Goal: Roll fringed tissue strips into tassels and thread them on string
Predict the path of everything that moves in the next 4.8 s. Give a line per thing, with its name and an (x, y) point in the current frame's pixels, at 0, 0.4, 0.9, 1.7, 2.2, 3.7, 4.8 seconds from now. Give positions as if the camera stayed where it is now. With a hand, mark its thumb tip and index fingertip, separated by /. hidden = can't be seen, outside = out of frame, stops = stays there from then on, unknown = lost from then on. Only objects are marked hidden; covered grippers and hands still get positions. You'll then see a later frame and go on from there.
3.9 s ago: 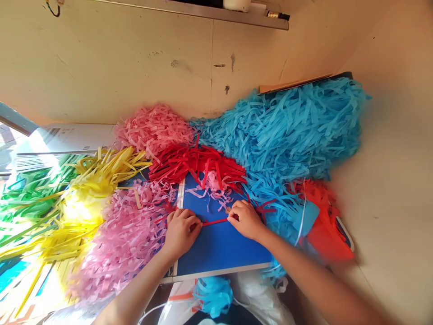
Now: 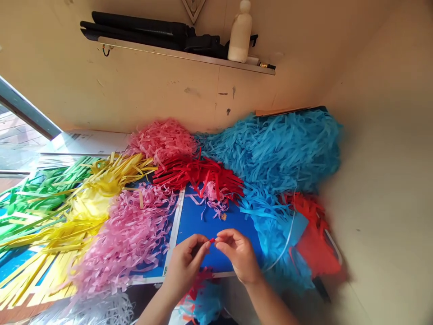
red tissue tassel: (200, 278) (212, 272) (216, 267) (215, 269) (215, 266) (254, 270) (216, 269)
white string: (289, 237) (289, 237) (289, 237) (289, 237) (289, 237) (284, 240) (228, 246)
left hand: (211, 242)/(210, 250) (216, 246)/(218, 249) (218, 249)/(220, 254) (219, 253)/(218, 245) (222, 250)/(223, 251) (243, 251)/(238, 253) (215, 240)/(212, 239)
right hand: (215, 242)/(216, 236) (223, 243)/(225, 243) (224, 246)/(226, 244) (224, 249)/(226, 244) (228, 248)/(226, 250) (299, 202)/(301, 206) (235, 250)/(233, 258)

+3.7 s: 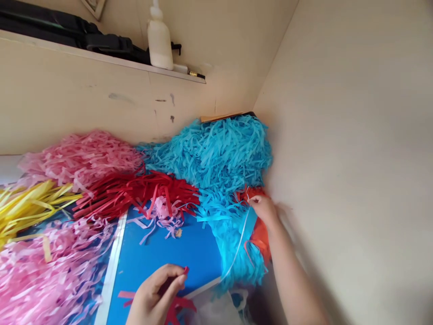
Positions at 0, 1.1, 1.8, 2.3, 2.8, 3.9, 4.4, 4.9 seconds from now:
red tissue tassel: (177, 305) outside (109, 324) outside stops
pink tissue tassel: (161, 213) (161, 213) (161, 213) (163, 215) (133, 238) (153, 317) (156, 318) outside
white string: (241, 239) (172, 275) (196, 246) (209, 229) (177, 268) (190, 299) (182, 296) (192, 266)
left hand: (187, 275)/(186, 278) (152, 275)/(154, 274) (177, 313)/(179, 314) (157, 212)/(157, 210) (131, 237)/(120, 246) (161, 275)/(161, 279) (171, 283)/(172, 284) (160, 274)/(166, 266)
right hand: (248, 199)/(250, 203) (179, 277)/(179, 287) unknown

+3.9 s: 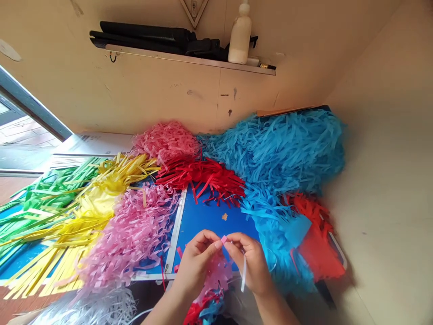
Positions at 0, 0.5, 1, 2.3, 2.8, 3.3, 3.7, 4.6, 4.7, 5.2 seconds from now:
pink tissue tassel: (216, 269) (217, 272) (212, 277) (207, 296) (197, 298) (188, 300) stops
yellow fringed tissue strip: hidden hidden hidden hidden hidden hidden (99, 214) (92, 219) (96, 212) (77, 206)
white string: (244, 271) (235, 267) (243, 246) hidden hidden hidden hidden hidden hidden hidden
left hand: (223, 241)/(219, 245) (227, 251)/(226, 252) (221, 240)/(221, 236) (217, 267)/(220, 270) outside (101, 218)/(109, 207) (111, 207)/(109, 205) (98, 208)/(99, 210) (102, 204)/(100, 204) (65, 191)/(67, 196)
right hand: (224, 242)/(221, 245) (229, 243)/(226, 246) (229, 248)/(225, 275) unknown

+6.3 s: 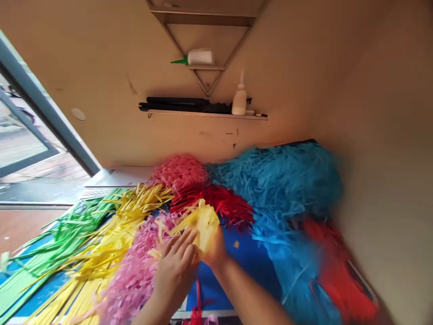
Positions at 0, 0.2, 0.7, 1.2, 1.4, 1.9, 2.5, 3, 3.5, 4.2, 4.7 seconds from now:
yellow fringed tissue strip: (204, 226) (227, 249) (224, 252) (222, 247) (227, 255) (228, 261) (226, 256) (225, 259) (228, 255) (226, 251) (224, 252)
left hand: (195, 252)/(197, 255) (216, 260)/(222, 263) (218, 268)/(225, 263) (215, 263)/(221, 251) (218, 267)/(225, 264) (223, 278)/(228, 279) (213, 253)/(211, 261) (212, 250)/(210, 257) (218, 260)/(220, 261) (214, 254)/(216, 257) (213, 248)/(209, 256)
right hand: (209, 214)/(192, 215) (274, 221)/(253, 215) (236, 269)/(229, 268) (230, 243)/(229, 227) (286, 246)/(296, 233) (252, 253)/(257, 237) (239, 250)/(239, 257) (238, 249)/(239, 255) (241, 249)/(238, 248) (237, 254)/(236, 255) (236, 246)/(239, 251)

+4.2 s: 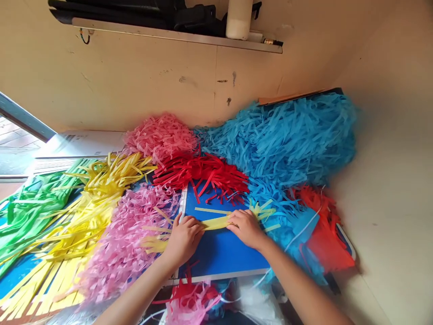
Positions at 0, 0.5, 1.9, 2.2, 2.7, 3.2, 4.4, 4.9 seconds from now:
left hand: (203, 228)/(206, 231) (202, 221)/(198, 228) (202, 223)/(205, 226) (201, 221)/(202, 225) (201, 223)/(199, 226) (211, 225)/(211, 227) (202, 223)/(202, 227) (205, 221)/(207, 221)
right hand: (228, 225)/(227, 226) (227, 217)/(230, 222) (227, 219)/(228, 221) (228, 216)/(230, 218) (228, 215)/(230, 217) (223, 219)/(225, 222) (233, 217)/(234, 220) (232, 213)/(233, 216)

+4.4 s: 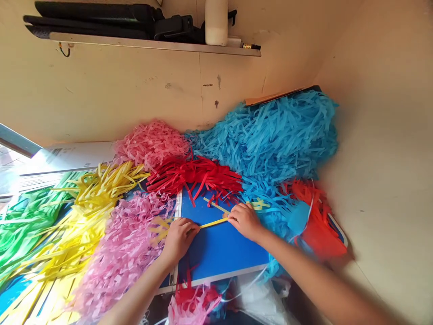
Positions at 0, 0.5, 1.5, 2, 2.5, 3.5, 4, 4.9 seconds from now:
yellow fringed tissue strip: (213, 223) (214, 222) (223, 245) (209, 276) (206, 254) (204, 282) (203, 275) (210, 285)
left hand: (199, 227)/(199, 230) (202, 224)/(204, 223) (211, 238)/(220, 237) (216, 253)/(223, 251) (207, 245)/(212, 247) (212, 241)/(214, 243) (212, 240)/(212, 239) (224, 251)/(226, 253)
right hand: (229, 217)/(231, 220) (228, 214)/(229, 216) (217, 241)/(222, 249) (217, 249)/(218, 249) (214, 241)/(216, 247) (230, 189)/(229, 188) (235, 206)/(229, 207) (231, 249)/(230, 251)

